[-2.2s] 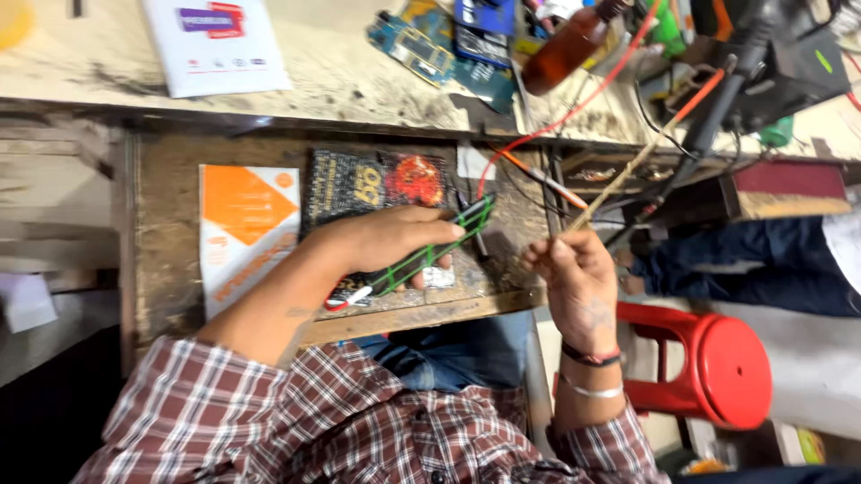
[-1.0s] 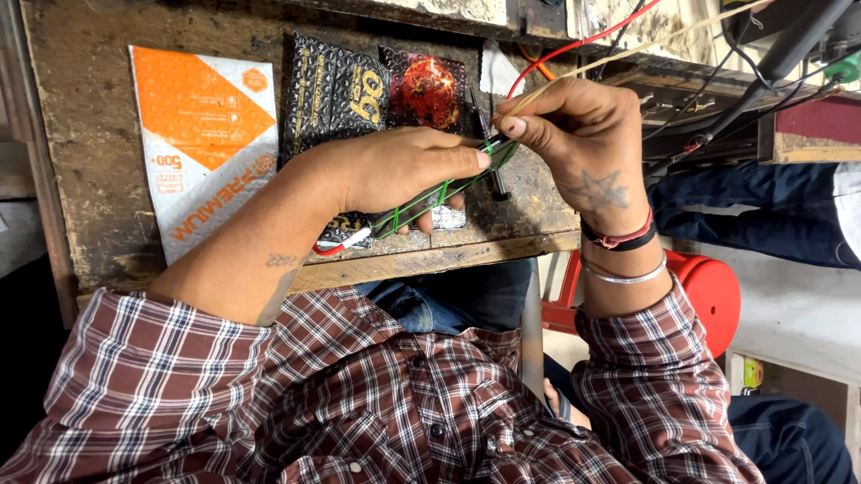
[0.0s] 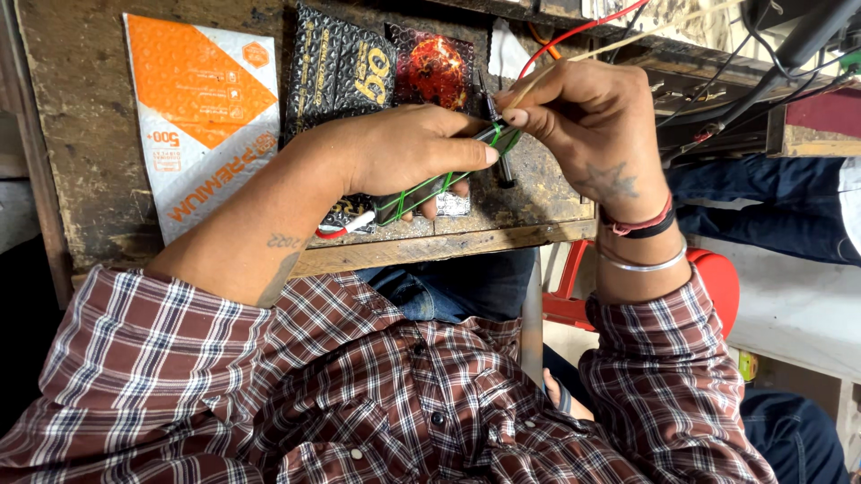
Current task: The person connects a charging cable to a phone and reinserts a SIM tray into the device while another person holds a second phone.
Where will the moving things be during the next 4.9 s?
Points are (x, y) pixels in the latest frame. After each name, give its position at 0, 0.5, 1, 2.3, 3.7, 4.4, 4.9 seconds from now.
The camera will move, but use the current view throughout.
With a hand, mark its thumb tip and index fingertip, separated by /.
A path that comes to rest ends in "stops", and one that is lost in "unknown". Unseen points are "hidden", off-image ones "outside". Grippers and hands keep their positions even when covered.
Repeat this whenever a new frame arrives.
black phone with green rubber bands: (447, 181) (456, 165) (493, 99) (477, 119) (461, 125) (477, 117) (493, 126)
SIM ejector pin on a string: (500, 116) (690, 83) hidden hidden hidden hidden hidden
red charging cable: (535, 56) (536, 56) (602, 20) (539, 49) (533, 50) (597, 17) (620, 35)
left hand: (491, 154)/(484, 161) (491, 143)/(479, 167) (484, 62)/(518, 86) (439, 66)/(408, 59) (433, 40)/(406, 56) (441, 27)/(425, 47) (420, 37)/(413, 40)
right hand: (509, 111)/(515, 109) (688, 93)/(691, 77) (514, 154)/(499, 119) (493, 165)/(487, 136) (483, 171)/(472, 131) (505, 147)/(483, 116) (517, 158)/(495, 124)

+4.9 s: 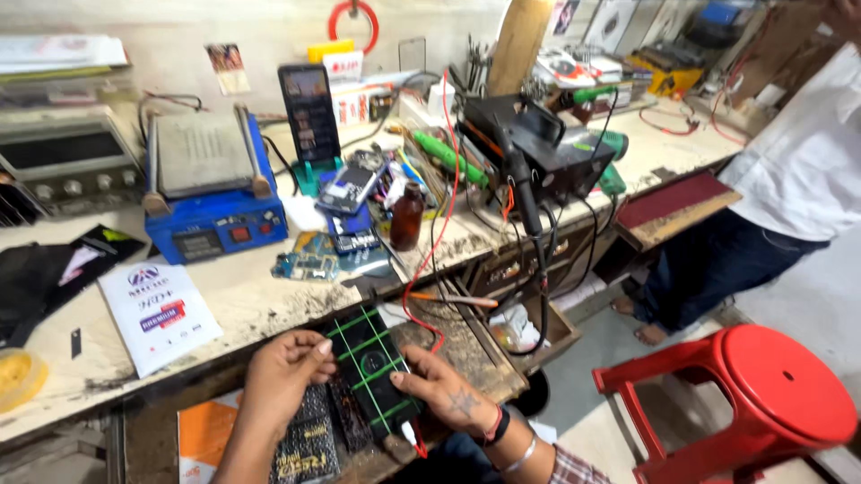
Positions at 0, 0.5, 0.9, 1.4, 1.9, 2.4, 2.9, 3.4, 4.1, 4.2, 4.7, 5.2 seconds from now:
black phone with green rubber bands: (373, 368) (373, 371) (375, 370) (371, 366) (381, 386) (368, 400) (360, 394) (356, 399) (356, 388) stops
small SIM tray: hidden (328, 352) (326, 352) (319, 353) (295, 342) (273, 319) (252, 297) (269, 325) (269, 315) (269, 314) stops
red charging cable: (408, 292) (408, 290) (409, 290) (403, 292) (402, 309) (406, 306) (402, 301) (399, 304) (395, 298) stops
left hand: (326, 348)/(327, 349) (325, 350)/(325, 345) (322, 353)/(325, 345) (316, 353)/(318, 350) (282, 340)/(285, 337) (241, 306)/(242, 307) (234, 304)/(243, 300) (258, 322)/(253, 324) (233, 320)/(243, 308) (219, 335)/(230, 317) outside outside
right hand: (393, 377)/(379, 365) (396, 380)/(382, 371) (399, 379)/(384, 369) (394, 378)/(379, 358) (399, 389)/(391, 387) (386, 402)/(384, 389) (379, 395)/(378, 369) (373, 398)/(374, 372) (398, 390)/(395, 356) (409, 389)/(402, 360) (440, 384)/(434, 361) (442, 385)/(439, 365)

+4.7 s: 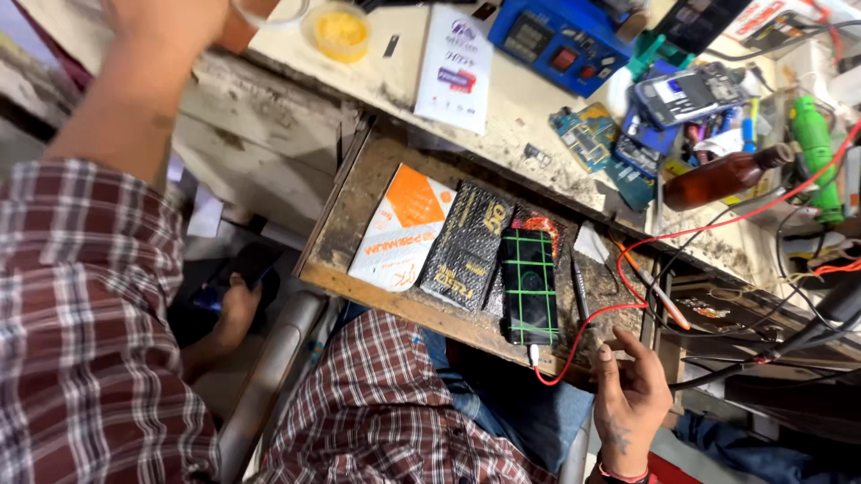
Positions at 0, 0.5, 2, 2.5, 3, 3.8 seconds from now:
blue smartphone: hidden (226, 285) (549, 354) (540, 326) (487, 271) (404, 237)
left hand: (255, 42)/(245, 25) (252, 175)/(227, 157) (492, 345)/(497, 295) (519, 304)/(512, 268) (513, 300)/(505, 297) (432, 264)/(447, 222)
right hand: (605, 352)/(621, 332) (610, 357)/(623, 340) (632, 388)/(633, 363) (593, 392)/(619, 386) (622, 375)/(652, 337) outside

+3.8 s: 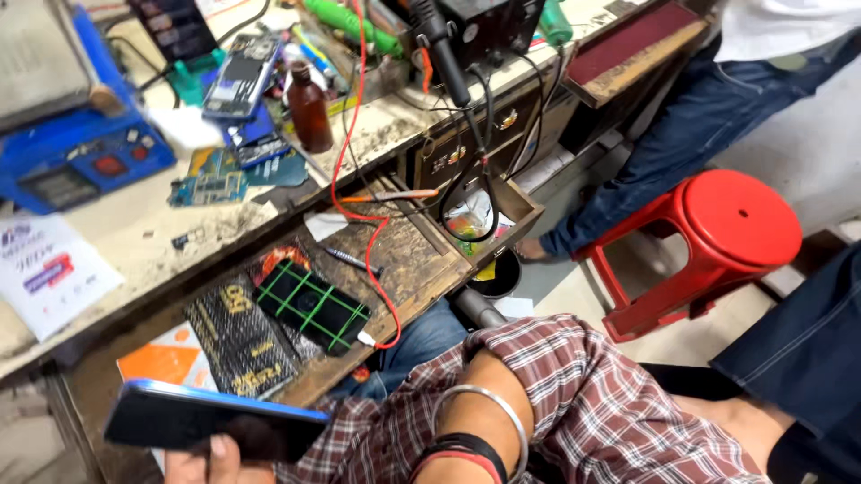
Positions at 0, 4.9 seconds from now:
blue smartphone: (215, 421) (204, 362)
left hand: (221, 432)/(200, 389) (191, 373)/(188, 349)
right hand: (390, 461)/(374, 449) (415, 38)/outside

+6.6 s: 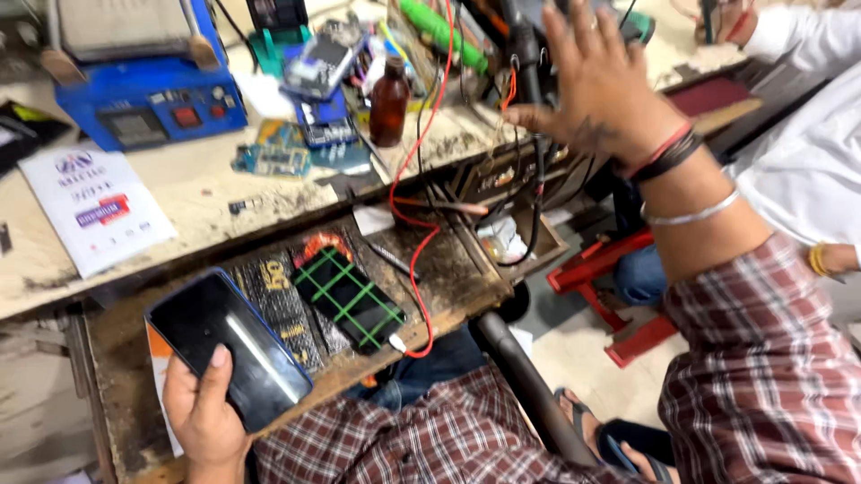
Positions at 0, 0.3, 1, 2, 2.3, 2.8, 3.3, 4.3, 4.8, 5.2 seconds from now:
blue smartphone: (229, 350) (228, 347) (223, 335) (233, 334) (233, 335) (231, 331) (223, 315) (248, 326) (214, 319) (220, 324)
SIM ejector pin on a string: hidden hidden hidden hidden hidden hidden hidden (499, 155) (490, 199) (461, 191)
left hand: (217, 352)/(217, 325) (221, 352)/(219, 324) (217, 340)/(217, 322) (222, 336)/(221, 310) (221, 337)/(222, 313) (224, 337)/(221, 312) (245, 329)/(214, 303) (264, 327)/(236, 318) (233, 326)/(206, 300) (237, 335)/(209, 305)
right hand: (507, 111)/(554, 1) (523, 70)/outside (541, 55)/outside (468, 215)/(531, 159) (463, 224)/(523, 166) (346, 350)/(333, 319) (299, 380)/(287, 341) (487, 162)/(496, 160) (500, 197)/(496, 197) (479, 216)/(480, 206)

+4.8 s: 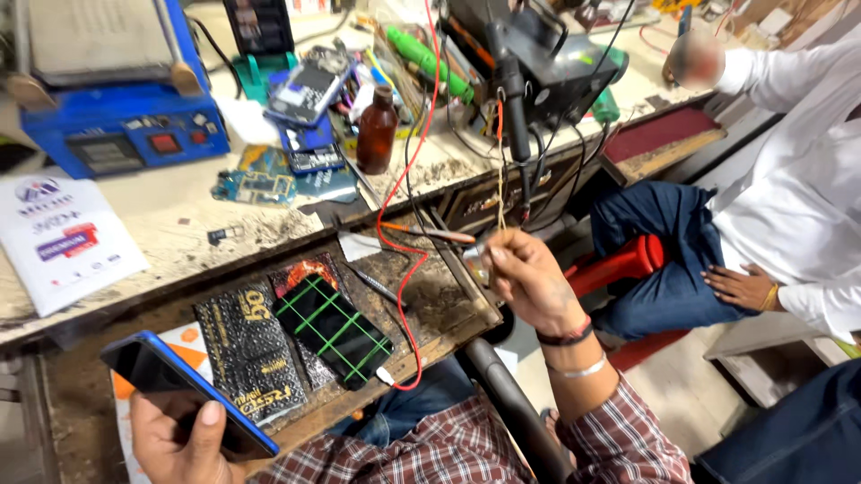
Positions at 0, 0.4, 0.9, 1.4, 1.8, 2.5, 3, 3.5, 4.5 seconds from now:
blue smartphone: (188, 395) (195, 399) (223, 391) (264, 350) (259, 339) (273, 343) (273, 340) (259, 346) (207, 382)
SIM ejector pin on a string: (487, 250) (459, 246) (393, 355) (351, 374) (391, 333) (367, 369) (361, 359) (463, 253) hidden
left hand: (210, 403)/(180, 371) (214, 412)/(183, 376) (252, 398)/(202, 363) (295, 375)/(253, 328) (297, 365)/(253, 320) (316, 355)/(261, 329) (324, 344)/(264, 329) (303, 350)/(252, 347) (244, 385)/(183, 376)
right hand: (497, 249)/(492, 248) (478, 271)/(478, 262) (394, 359)/(390, 354) (360, 382)/(359, 375) (417, 330)/(423, 325) (376, 368)/(381, 358) (368, 363)/(371, 355) (460, 259)/(461, 256) (296, 415)/(284, 387)

